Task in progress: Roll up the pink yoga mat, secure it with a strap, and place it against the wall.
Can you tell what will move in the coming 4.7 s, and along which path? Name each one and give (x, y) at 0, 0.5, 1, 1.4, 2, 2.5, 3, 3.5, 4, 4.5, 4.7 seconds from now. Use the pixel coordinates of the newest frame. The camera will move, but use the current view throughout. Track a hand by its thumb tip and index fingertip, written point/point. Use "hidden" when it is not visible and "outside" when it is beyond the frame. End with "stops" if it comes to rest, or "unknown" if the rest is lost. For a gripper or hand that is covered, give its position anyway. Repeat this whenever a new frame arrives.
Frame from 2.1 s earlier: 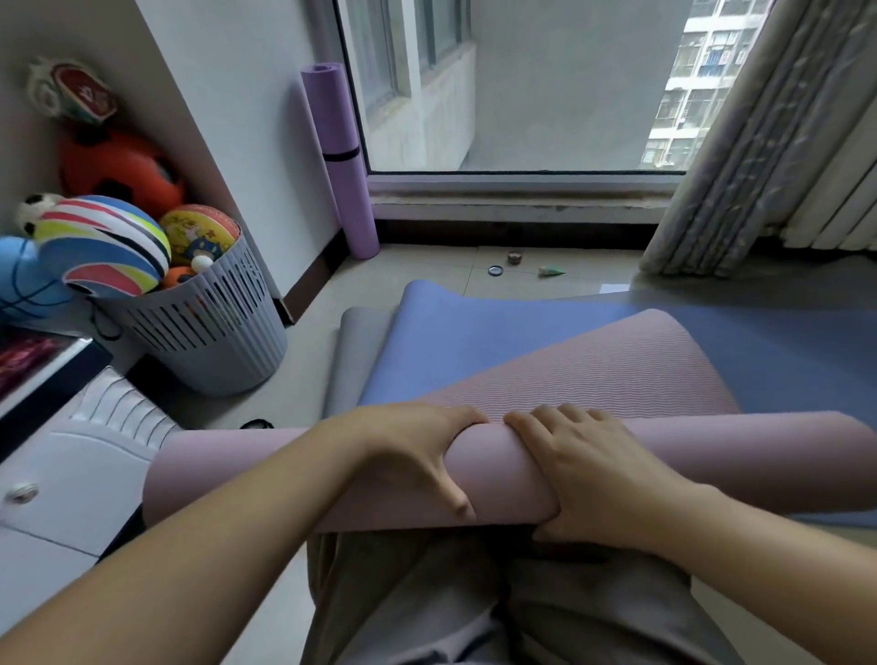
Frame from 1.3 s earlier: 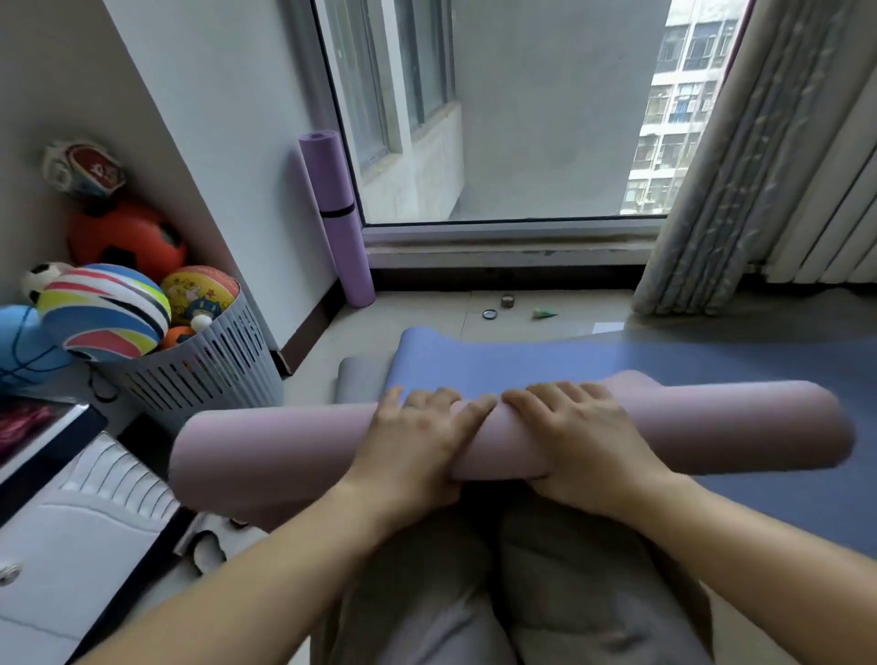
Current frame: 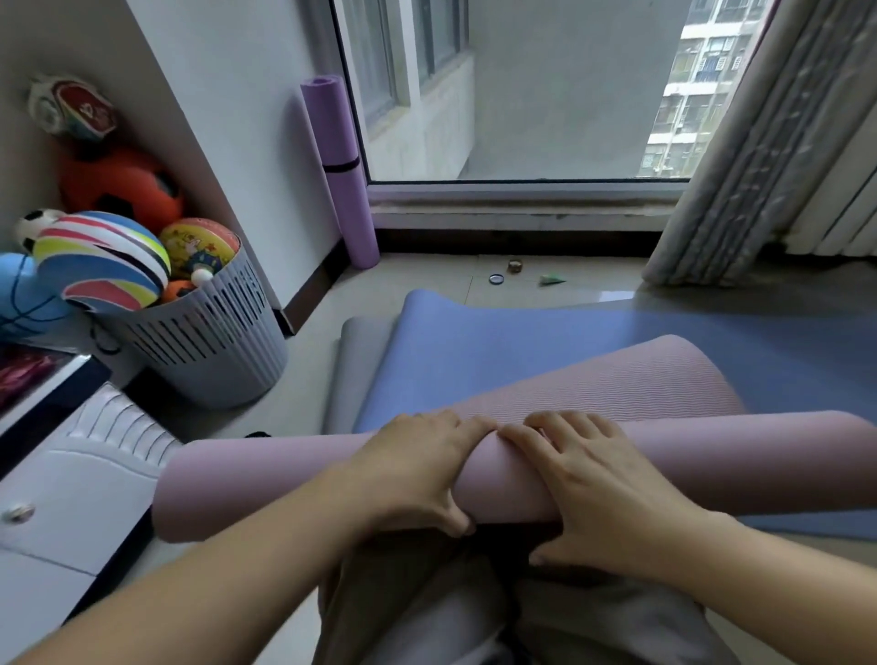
pink yoga mat: (507, 469) (507, 448) (505, 419) (521, 454) (517, 453) (506, 434) (513, 488) (524, 471) (523, 431) (504, 411) (492, 476)
left hand: (472, 516)/(504, 417) (463, 480)/(486, 384) (464, 451)/(487, 354) (491, 503)/(498, 403) (490, 489)/(497, 394) (477, 467)/(490, 378) (482, 526)/(496, 447) (486, 502)/(499, 404) (465, 469)/(497, 368) (455, 426)/(510, 334) (438, 511)/(474, 402)
right hand: (534, 560)/(499, 423) (523, 506)/(488, 383) (531, 462)/(505, 377) (554, 509)/(521, 405) (537, 512)/(506, 400) (525, 480)/(506, 387) (550, 547)/(503, 445) (537, 507)/(510, 390) (526, 477)/(503, 389) (521, 463)/(491, 360) (509, 528)/(472, 430)

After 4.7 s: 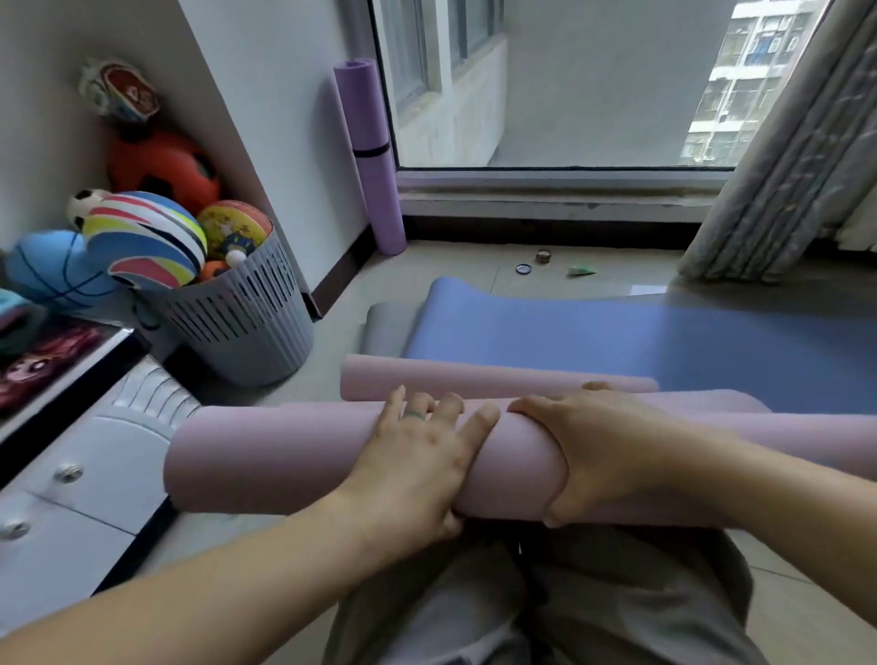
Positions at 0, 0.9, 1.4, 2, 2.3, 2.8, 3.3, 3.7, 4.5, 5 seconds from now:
pink yoga mat: (518, 461) (518, 373) (522, 464) (520, 405) (521, 435) (524, 435) (528, 423) (538, 400) (528, 428) (534, 432)
left hand: (462, 493)/(501, 386) (480, 416)/(502, 295) (482, 514)/(519, 407) (490, 445)/(511, 338) (494, 482)/(519, 370) (500, 499)/(513, 386) (480, 461)/(525, 347) (500, 447)/(529, 311) (505, 485)/(514, 382) (482, 497)/(511, 362)
right hand: (534, 513)/(498, 415) (544, 427)/(512, 323) (555, 543)/(509, 401) (539, 453)/(514, 353) (552, 502)/(523, 396) (547, 489)/(505, 410) (538, 477)/(513, 371) (567, 467)/(529, 345) (556, 512)/(529, 400) (580, 522)/(530, 376)

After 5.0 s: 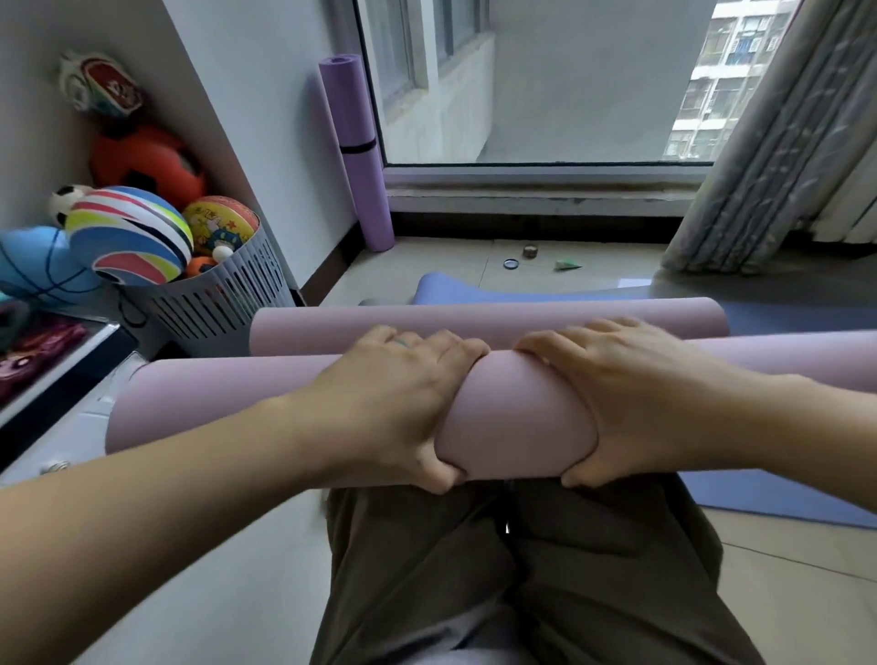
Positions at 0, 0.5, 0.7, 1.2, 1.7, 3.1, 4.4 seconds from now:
pink yoga mat: (514, 406) (504, 426) (505, 417) (517, 403) (502, 395) (501, 439) (508, 379)
left hand: (464, 468)/(492, 341) (485, 486)/(486, 389) (499, 454)/(481, 379) (503, 414)/(492, 355) (479, 391)/(466, 340) (486, 508)/(479, 396) (488, 391)/(472, 338)
right hand: (556, 488)/(510, 354) (546, 505)/(518, 400) (537, 477)/(508, 381) (525, 336)/(500, 330) (514, 350)/(507, 332) (523, 533)/(493, 400) (507, 353)/(530, 330)

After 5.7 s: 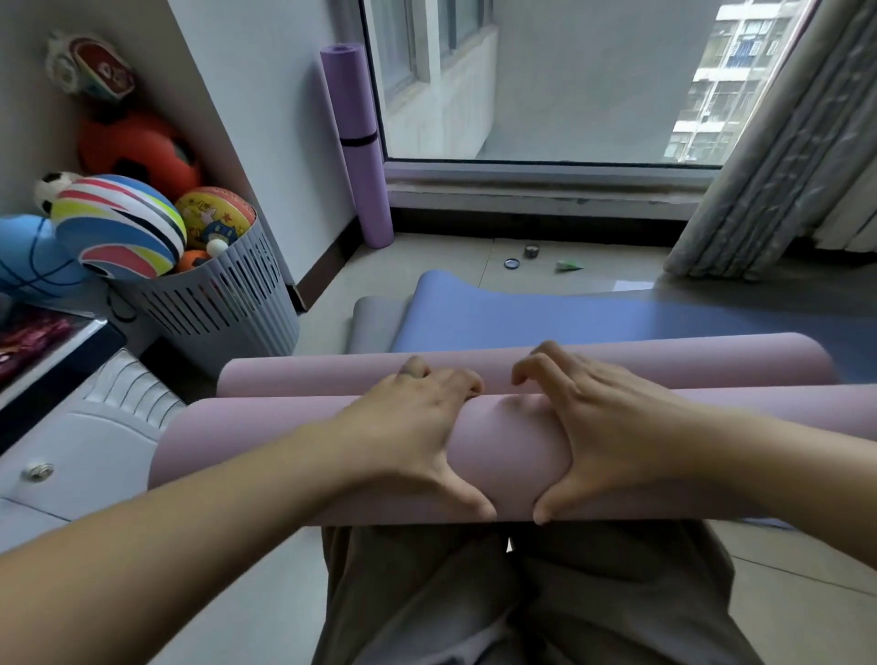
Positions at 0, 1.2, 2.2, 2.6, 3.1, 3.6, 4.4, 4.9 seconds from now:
pink yoga mat: (510, 446) (524, 411) (517, 357) (520, 345) (521, 357) (530, 365) (493, 166) (502, 326)
left hand: (493, 504)/(490, 382) (495, 431)/(487, 360) (507, 401)/(487, 298) (502, 360)/(479, 305) (471, 345)/(454, 284) (472, 389)/(475, 389) (515, 168)/(450, 165) (540, 371)/(471, 318)
right hand: (531, 523)/(510, 384) (514, 334)/(496, 297) (496, 250)/(526, 273) (503, 272)/(541, 292) (500, 325)/(505, 327) (496, 323)/(504, 299) (528, 172)/(517, 147) (551, 305)/(533, 317)

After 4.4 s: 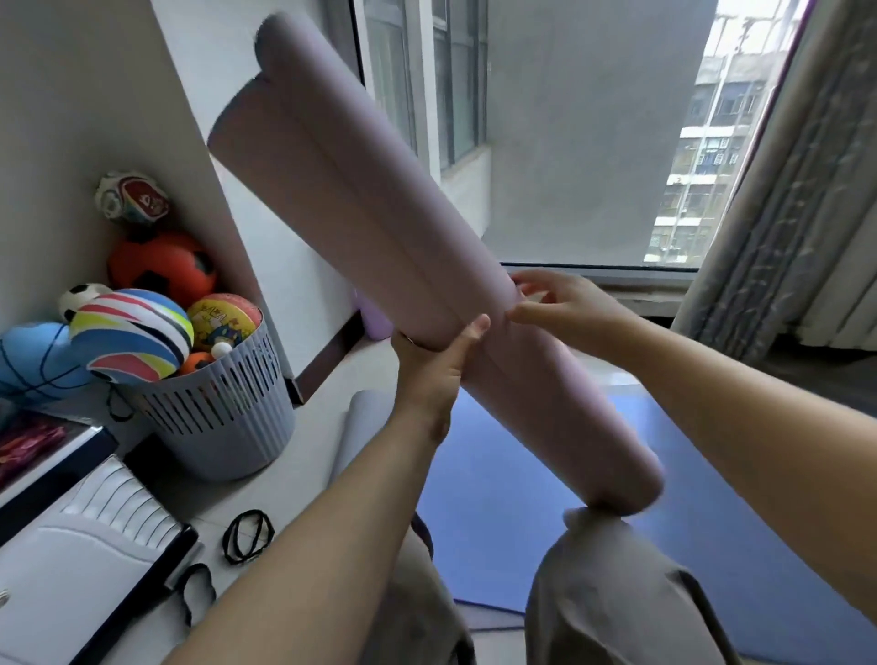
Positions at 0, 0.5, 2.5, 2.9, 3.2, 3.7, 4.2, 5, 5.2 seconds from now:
pink yoga mat: (473, 308) (489, 445) (514, 511) (513, 512) (515, 515) (524, 524) (525, 495) (567, 501) (553, 516)
left hand: (491, 317)/(435, 303) (527, 497)/(459, 434) (518, 452)/(516, 478) (518, 452)/(513, 479) (518, 454)/(513, 484) (534, 424)/(515, 388) (544, 414)/(536, 344) (625, 415)/(583, 418) (632, 478)/(562, 422)
right hand: (503, 315)/(495, 291) (534, 430)/(518, 437) unknown

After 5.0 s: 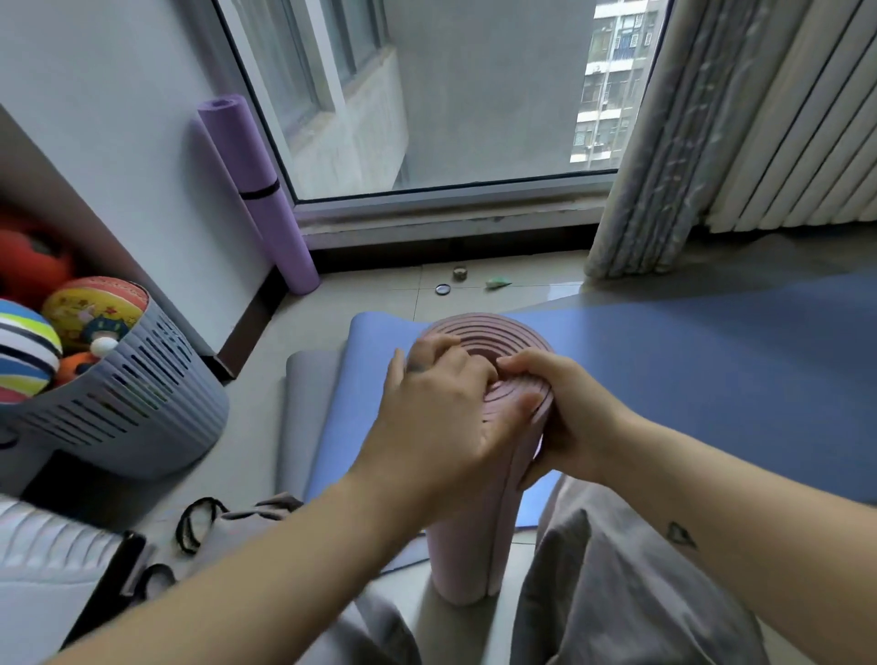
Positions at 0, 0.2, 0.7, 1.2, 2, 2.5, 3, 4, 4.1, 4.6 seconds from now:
pink yoga mat: (486, 480) (473, 497) (429, 536) (392, 436) (264, 439) (236, 483) (235, 495) (295, 429) (296, 436) (291, 603)
black elastic loop strap: (155, 579) (155, 579) (155, 579) (155, 579) (155, 579) (155, 579) (160, 604) (163, 326) (192, 279) (214, 342)
left hand: (533, 386)/(497, 381) (547, 449)/(477, 388) (448, 488)/(432, 414) (371, 409)/(322, 329) (196, 452)/(163, 430) (184, 520)/(172, 516) (198, 605)/(190, 618) (243, 410)/(220, 357) (249, 400)/(227, 335) (231, 514)/(232, 423)
right hand: (489, 363)/(467, 386) (472, 379)/(459, 403) (427, 522)/(415, 345) (378, 421)/(356, 341) (157, 463)/(173, 443) (168, 515)/(170, 494) (176, 532)/(169, 507) (227, 431)/(231, 385) (228, 419)/(237, 366) (225, 542)/(247, 467)

